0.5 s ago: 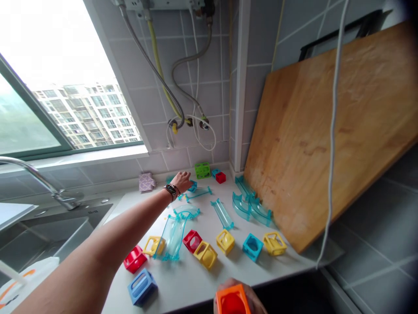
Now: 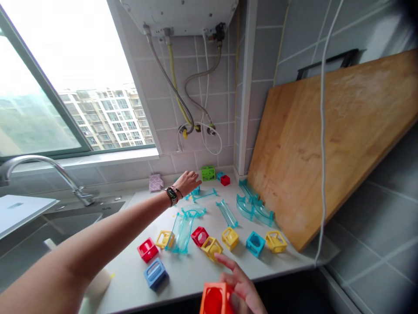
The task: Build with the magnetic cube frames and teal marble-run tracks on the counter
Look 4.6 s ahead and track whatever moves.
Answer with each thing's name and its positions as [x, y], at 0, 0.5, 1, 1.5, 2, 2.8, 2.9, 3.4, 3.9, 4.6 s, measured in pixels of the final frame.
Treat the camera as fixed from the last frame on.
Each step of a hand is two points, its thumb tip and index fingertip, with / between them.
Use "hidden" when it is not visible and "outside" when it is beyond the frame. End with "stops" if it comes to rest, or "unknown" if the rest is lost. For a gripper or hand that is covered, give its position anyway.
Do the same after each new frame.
single orange cube frame: hidden [223, 215] [234, 253] [223, 254] [218, 256] [207, 253] [207, 255] outside outside hidden
left hand: [198, 185]/[200, 185] [244, 242]/[237, 245] [262, 286]/[251, 288] [251, 287]/[243, 287] [246, 293]/[238, 289] [237, 287]/[228, 285] [232, 282]/[225, 282] outside/[156, 280] outside unknown

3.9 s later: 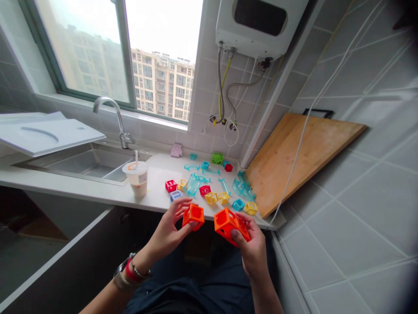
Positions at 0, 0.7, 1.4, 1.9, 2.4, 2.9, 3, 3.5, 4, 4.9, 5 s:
orange two-cube block: [232, 227] [222, 240] [215, 245] [209, 245] [215, 247] [234, 251] [234, 249] stops
single orange cube frame: [193, 217] [195, 236] [190, 244] [181, 241] [189, 242] [225, 243] [226, 242] stops
left hand: [196, 221]/[193, 203] [203, 240]/[204, 227] [202, 265]/[205, 230] [193, 258]/[192, 233] [202, 269]/[202, 229] [226, 234]/[227, 234] [228, 234]/[229, 233] [225, 232]/[226, 232] stops
right hand: [231, 228]/[235, 215] [216, 240]/[219, 230] [210, 233]/[211, 233] [205, 265]/[206, 234] [215, 246]/[215, 229] [237, 237]/[230, 229] [238, 237]/[232, 229] [236, 235]/[228, 230] stops

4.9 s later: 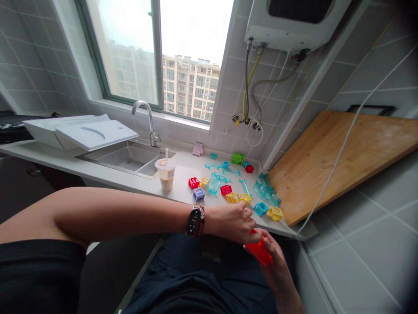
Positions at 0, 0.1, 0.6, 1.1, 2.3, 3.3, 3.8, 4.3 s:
orange two-cube block: [261, 251] [261, 250] [261, 245] [240, 262] [213, 251] [219, 251] [229, 223] [242, 170]
single orange cube frame: [251, 242] [251, 241] [253, 237] [233, 291] [207, 283] [210, 278] [217, 247] [229, 181]
left hand: [253, 231]/[255, 231] [253, 231]/[254, 231] [259, 229]/[260, 229] [243, 275]/[248, 261] [210, 239]/[225, 261] [225, 256]/[229, 249] [227, 219]/[239, 227] [226, 168]/[236, 172]
right hand: [265, 238]/[256, 231] [263, 236]/[255, 230] [279, 226]/[261, 219] [272, 232]/[263, 233] [248, 234]/[242, 233] [225, 249]/[226, 229] [241, 221]/[240, 201] [241, 168]/[240, 157]

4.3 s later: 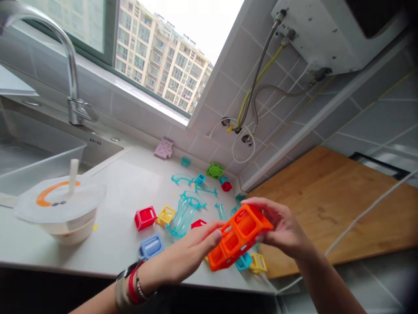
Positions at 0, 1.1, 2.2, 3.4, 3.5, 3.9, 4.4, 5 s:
orange two-cube block: [246, 229] [198, 156] stops
single orange cube frame: [221, 251] [192, 164] [195, 165] stops
periwinkle blue cube frame: [152, 248] [152, 248] [152, 248] outside outside outside outside outside
left hand: [224, 235]/[235, 231] [194, 213]/[198, 224] outside outside outside outside outside outside
right hand: [254, 239]/[246, 205] [197, 158]/[202, 148] [244, 301]/outside outside outside outside outside outside

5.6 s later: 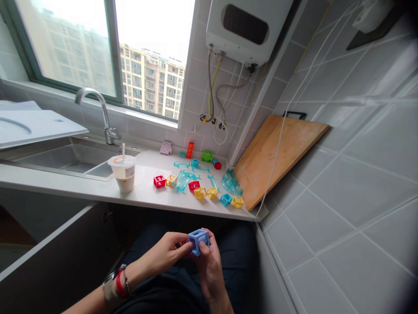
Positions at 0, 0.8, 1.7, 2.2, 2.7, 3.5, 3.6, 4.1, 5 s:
left hand: [196, 243]/[194, 255] [168, 184]/[166, 176] [161, 184]/[160, 177] [162, 184]/[160, 178] [180, 192]/[185, 185] [195, 188]/[203, 185] [194, 187]/[202, 184] [191, 189]/[197, 188] [196, 191]/[196, 188]
right hand: [203, 242]/[203, 231] [206, 248]/[206, 231] [206, 248]/[205, 235] [206, 244]/[204, 234] [206, 241]/[204, 233] [212, 242]/[207, 235] stops

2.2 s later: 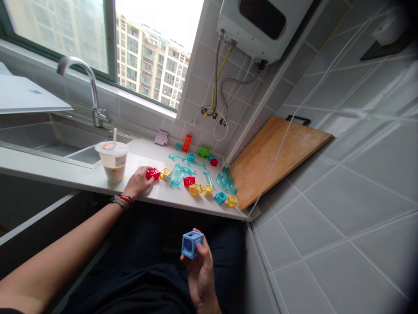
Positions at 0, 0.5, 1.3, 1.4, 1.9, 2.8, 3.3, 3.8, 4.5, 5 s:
left hand: [155, 177]/[154, 170] [175, 187]/[180, 181] [190, 184]/[199, 182] [190, 183]/[197, 181] [186, 185]/[192, 184] [191, 187]/[191, 184] [191, 187]/[192, 183] [192, 188]/[193, 184] stops
right hand: [199, 244]/[197, 233] [200, 241]/[197, 232] [206, 242]/[201, 234] [207, 243]/[201, 235] [207, 243]/[202, 235] [208, 243]/[201, 235] [207, 243]/[201, 236] [207, 243]/[200, 236] [201, 239]/[193, 234] unknown

